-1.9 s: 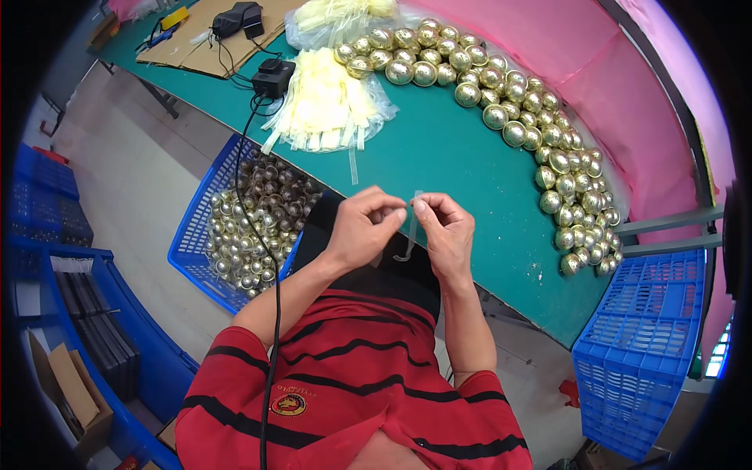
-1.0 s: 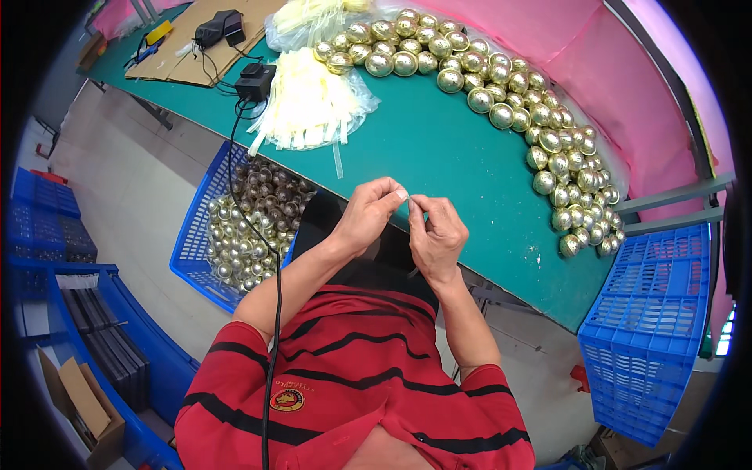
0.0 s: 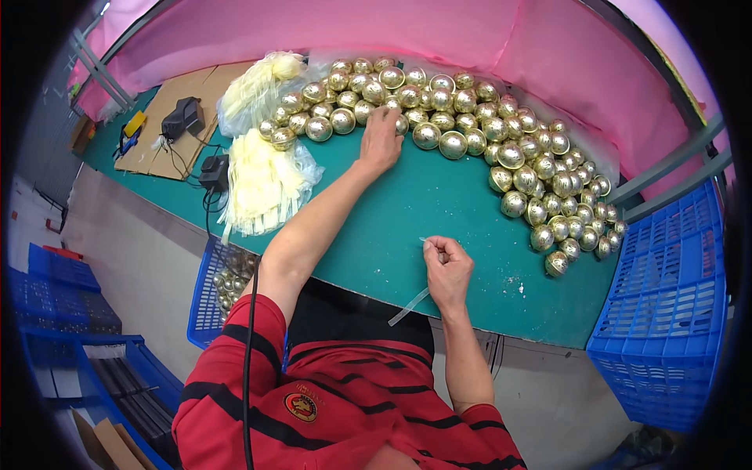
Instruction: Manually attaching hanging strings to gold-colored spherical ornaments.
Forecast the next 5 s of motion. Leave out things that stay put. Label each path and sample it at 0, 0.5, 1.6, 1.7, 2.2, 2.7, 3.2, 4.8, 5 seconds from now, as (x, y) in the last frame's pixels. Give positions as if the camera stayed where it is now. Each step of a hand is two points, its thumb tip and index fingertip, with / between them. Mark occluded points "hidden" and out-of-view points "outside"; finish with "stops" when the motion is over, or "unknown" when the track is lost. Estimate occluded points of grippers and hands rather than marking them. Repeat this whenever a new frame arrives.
translucent ribbon strip: (411, 304) (410, 303) (407, 313) (412, 314) (406, 262) (393, 258) (391, 274) (392, 248) (394, 251)
gold ball ornament: (396, 123) (402, 229) (402, 258) (402, 263) (395, 260) (384, 263) (379, 264) (382, 275) (383, 276)
left hand: (413, 135)/(407, 110) (417, 236)/(413, 207) (420, 266)/(417, 239) (414, 261)/(416, 243) (393, 224)/(396, 227) (388, 225)/(395, 224) (382, 230)/(390, 227) (396, 250)/(397, 228) (400, 254)/(401, 228)
right hand: (439, 240)/(439, 242) (436, 239)/(435, 239) (429, 254)/(430, 248) (426, 257)/(427, 249) (426, 268)/(422, 255) (408, 265)/(402, 245) (399, 264)/(393, 247) (411, 248)/(413, 239) (407, 244)/(411, 243)

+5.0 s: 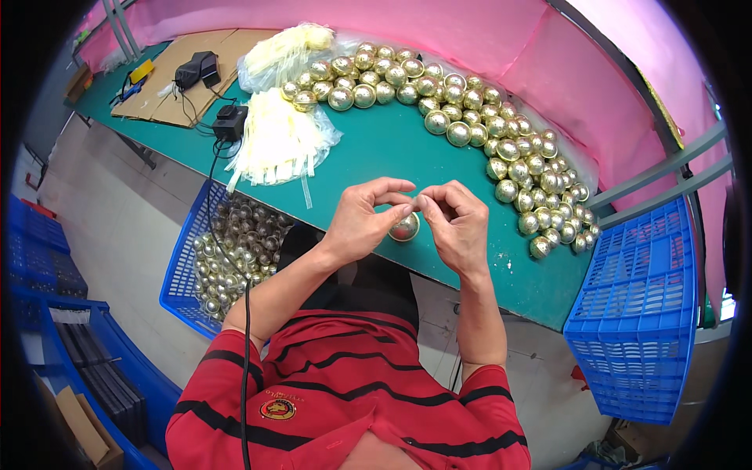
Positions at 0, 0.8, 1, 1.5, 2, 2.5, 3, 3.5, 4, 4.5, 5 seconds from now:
translucent ribbon strip: (415, 204) (443, 228) (451, 234) (418, 231) (408, 212) (410, 217) (408, 211) (412, 209) (405, 211) (414, 214) (373, 212)
gold ball ornament: (403, 226) (436, 196) (487, 236) (405, 256) (401, 231) (399, 235) (393, 231) (398, 226) (394, 237) (389, 246) (352, 249)
left hand: (420, 208)/(422, 187) (444, 231)/(459, 223) (437, 248)/(450, 237) (422, 228)/(426, 229) (414, 215)/(416, 214) (414, 218)/(413, 222) (410, 207)/(415, 212) (415, 209)/(421, 209) (410, 202)/(414, 209) (414, 219)/(415, 223) (372, 221)/(373, 222)
right hand: (430, 197)/(433, 198) (442, 234)/(431, 215) (450, 237)/(451, 205) (432, 224)/(434, 224) (419, 223)/(418, 217) (419, 220)/(417, 220) (418, 212)/(415, 211) (420, 211)/(418, 209) (419, 210)/(420, 209) (432, 205)/(428, 205) (408, 204)/(404, 201)

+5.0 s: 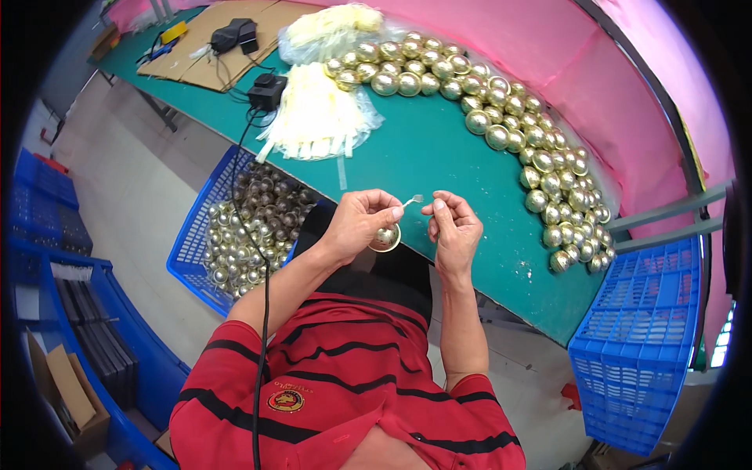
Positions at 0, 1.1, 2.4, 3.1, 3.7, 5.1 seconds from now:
translucent ribbon strip: (342, 173) (359, 191) (398, 257) (411, 203) (419, 255) (430, 264)
gold ball ornament: (385, 82) (385, 82) (385, 82) (385, 82) (384, 77) (423, 209)
left hand: (409, 210)/(409, 211) (366, 192)/(373, 201) (410, 213)/(410, 210) (415, 196)/(412, 207) (404, 91)/(404, 74) (435, 224)/(443, 195)
right hand: (447, 199)/(443, 195) (378, 217)/(379, 218) (413, 218)/(404, 221) (424, 210)/(425, 204) (447, 199)/(447, 200) (447, 212)/(448, 208)

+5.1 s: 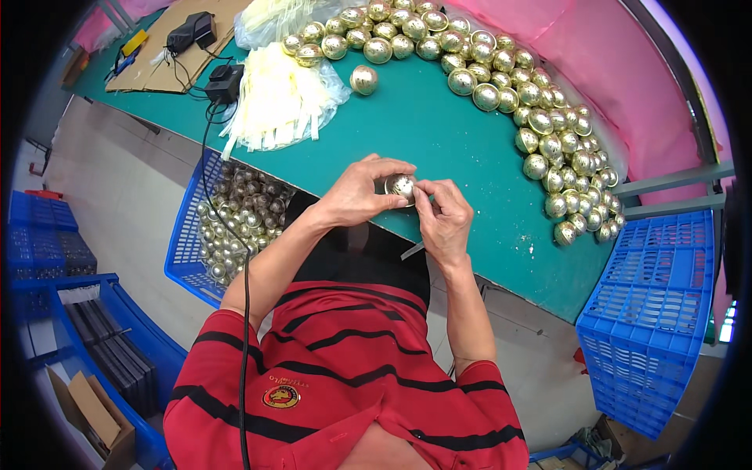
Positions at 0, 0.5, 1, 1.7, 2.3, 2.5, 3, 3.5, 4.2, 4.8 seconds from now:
translucent ribbon strip: (414, 249) (414, 248) (416, 246) (416, 248) (421, 200) (426, 216) (392, 215) (397, 186) (389, 175) (391, 181)
gold ball ornament: (401, 188) (400, 188) (404, 193) (402, 194) (399, 190) (395, 187) (381, 195) (382, 198) (384, 202) (385, 205)
left hand: (416, 204)/(423, 169) (415, 202)/(425, 168) (415, 176)/(422, 166) (411, 186)/(419, 175) (402, 154)/(406, 157) (406, 150)/(409, 153) (397, 150)/(400, 156) (402, 167)/(408, 165) (404, 171)/(408, 152) (405, 176)/(405, 142)
right hand: (428, 189)/(429, 184) (429, 189)/(427, 182) (429, 186)/(427, 180) (424, 186)/(425, 179) (445, 205)/(439, 197) (447, 213)/(438, 187) (409, 199)/(400, 180) (402, 180)/(392, 195) (402, 193)/(395, 207) (416, 195)/(410, 195)

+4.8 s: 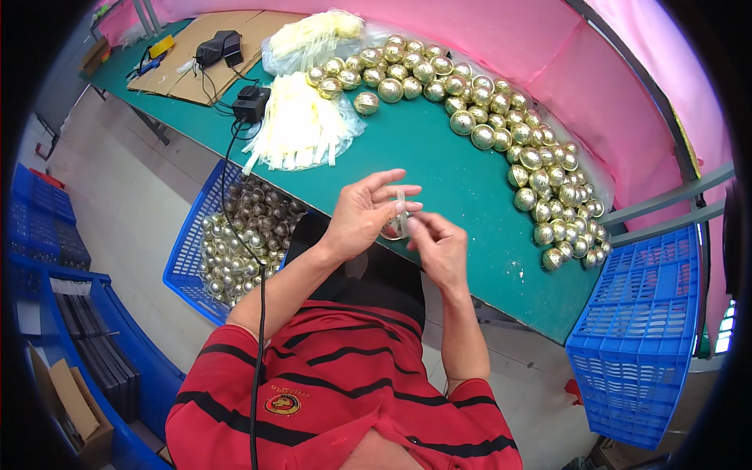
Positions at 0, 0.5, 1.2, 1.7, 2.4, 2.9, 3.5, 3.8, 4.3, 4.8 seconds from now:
translucent ribbon strip: (401, 206) (407, 207) (431, 196) (459, 231) (418, 219) (405, 201) (409, 199) (414, 199) (412, 200) (418, 205)
gold ball ornament: (395, 226) (396, 225) (446, 222) (495, 219) (403, 240) (400, 223) (395, 220) (398, 217) (400, 226) (392, 234)
left hand: (414, 201)/(415, 172) (413, 208)/(418, 159) (429, 194)/(433, 187) (444, 248)/(452, 240) (420, 218)/(424, 220) (414, 203)/(414, 202) (412, 193)/(418, 202) (416, 197)/(424, 197) (415, 192)/(419, 198) (420, 207)/(421, 210)
right hand: (422, 219)/(416, 220) (424, 201)/(425, 194) (457, 203)/(448, 205) (450, 241)/(447, 234) (433, 216)/(434, 212) (419, 209)/(417, 204) (418, 201)/(418, 200) (423, 203)/(423, 199) (428, 200)/(427, 198) (436, 197)/(434, 197)

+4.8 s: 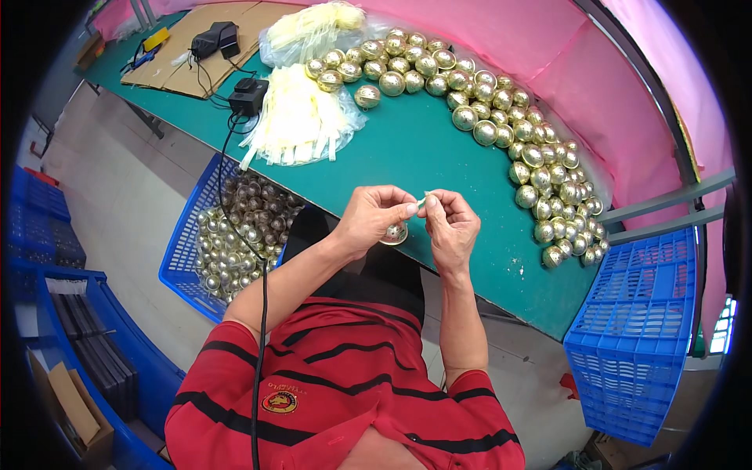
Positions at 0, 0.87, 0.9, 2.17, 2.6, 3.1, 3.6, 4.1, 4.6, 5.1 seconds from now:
translucent ribbon strip: (421, 202) (283, 191) (277, 192) hidden hidden hidden hidden hidden hidden hidden
gold ball ornament: (394, 231) (278, 222) (273, 222) hidden hidden hidden hidden hidden hidden hidden
translucent ribbon strip: hidden hidden hidden (328, 153) (344, 171) (359, 191) (360, 189) (371, 182) (395, 197) (390, 205)
translucent ribbon strip: hidden hidden hidden hidden (336, 192) (336, 214) (331, 217) hidden hidden hidden
left hand: (422, 204)/(423, 207) (288, 196)/(291, 196) (282, 197)/(284, 197) (305, 155)/(308, 149) (335, 140)/(341, 148) (354, 149)/(357, 155) (349, 156)/(342, 142) (352, 125)/(352, 124) (333, 114)/(323, 100) (372, 150)/(373, 157)
right hand: (439, 195)/(437, 194) (362, 162)/(362, 160) (357, 159)/(357, 156) (344, 119)/(347, 122) (362, 178)/(364, 181) (378, 154)/(383, 149) (360, 143)/(361, 146) (381, 149)/(379, 157) (398, 151)/(395, 161) (394, 162)/(391, 164)

